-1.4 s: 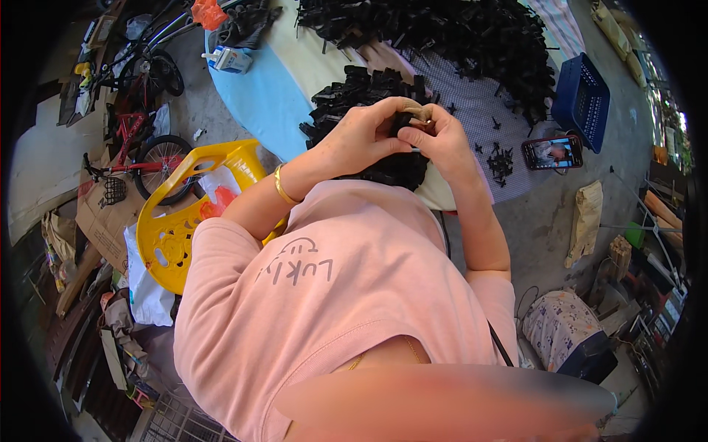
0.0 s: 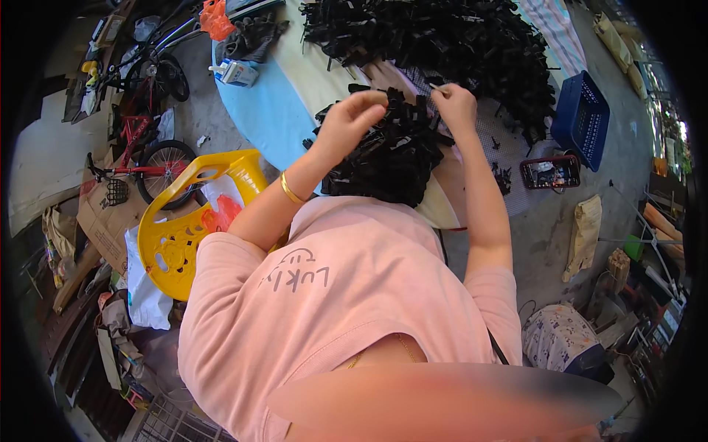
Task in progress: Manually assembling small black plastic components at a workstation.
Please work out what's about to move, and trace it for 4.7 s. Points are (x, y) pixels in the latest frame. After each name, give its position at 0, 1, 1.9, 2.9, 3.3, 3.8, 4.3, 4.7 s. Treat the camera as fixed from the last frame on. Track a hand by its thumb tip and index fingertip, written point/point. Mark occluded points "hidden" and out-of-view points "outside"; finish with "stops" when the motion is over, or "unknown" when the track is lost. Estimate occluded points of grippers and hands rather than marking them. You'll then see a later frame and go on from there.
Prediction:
small black plastic component: hidden (405, 119) (427, 136) (416, 149) (412, 125) (405, 124) hidden hidden
small black plastic component: hidden hidden hidden hidden hidden hidden (404, 77) (395, 93)
slim hand tool with pale blue handle: (437, 88) (423, 164) (438, 163) (430, 165) (425, 171) (424, 170) (416, 84) (416, 101)
left hand: (386, 115)/(388, 101) (408, 133)/(412, 109) (396, 185)/(421, 108) (401, 150)/(419, 143) (402, 131)/(406, 119) (400, 133)/(403, 118) (392, 145)/(400, 126) (376, 97)/(380, 83)
right hand: (433, 93)/(439, 91) (419, 127)/(413, 123) (433, 137)/(430, 128) (431, 144)/(429, 131) (426, 138)/(420, 133) (416, 130)/(411, 132) (413, 88)/(418, 76) (407, 100)/(405, 85)

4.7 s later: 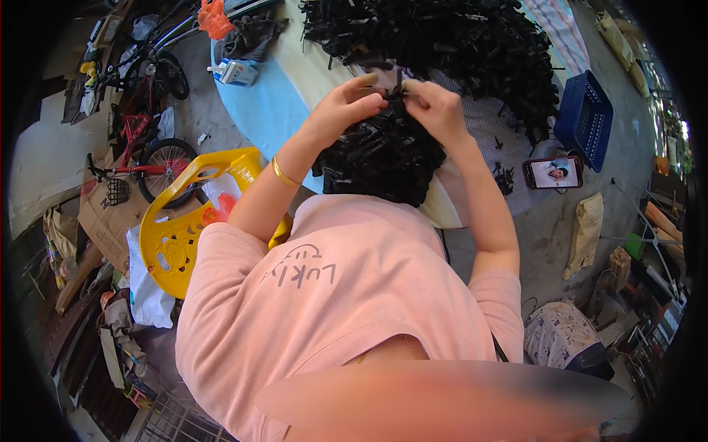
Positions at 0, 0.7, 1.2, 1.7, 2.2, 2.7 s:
small black plastic component: (397, 93) (397, 108) (393, 115) (391, 120) (413, 130) (408, 150)
slim hand tool with pale blue handle: (419, 100) (418, 149) (417, 159) (416, 169) (422, 160) hidden
left hand: (378, 98)/(382, 82) (405, 130)/(408, 96) (395, 126)/(400, 102) (392, 130)/(396, 112) (399, 158)/(418, 103) (400, 155)/(402, 147)
right hand: (410, 99)/(407, 84) (414, 118)/(406, 112) (408, 127)/(401, 122) (405, 128)/(398, 124) (413, 141)/(414, 127) (416, 153)/(411, 137)

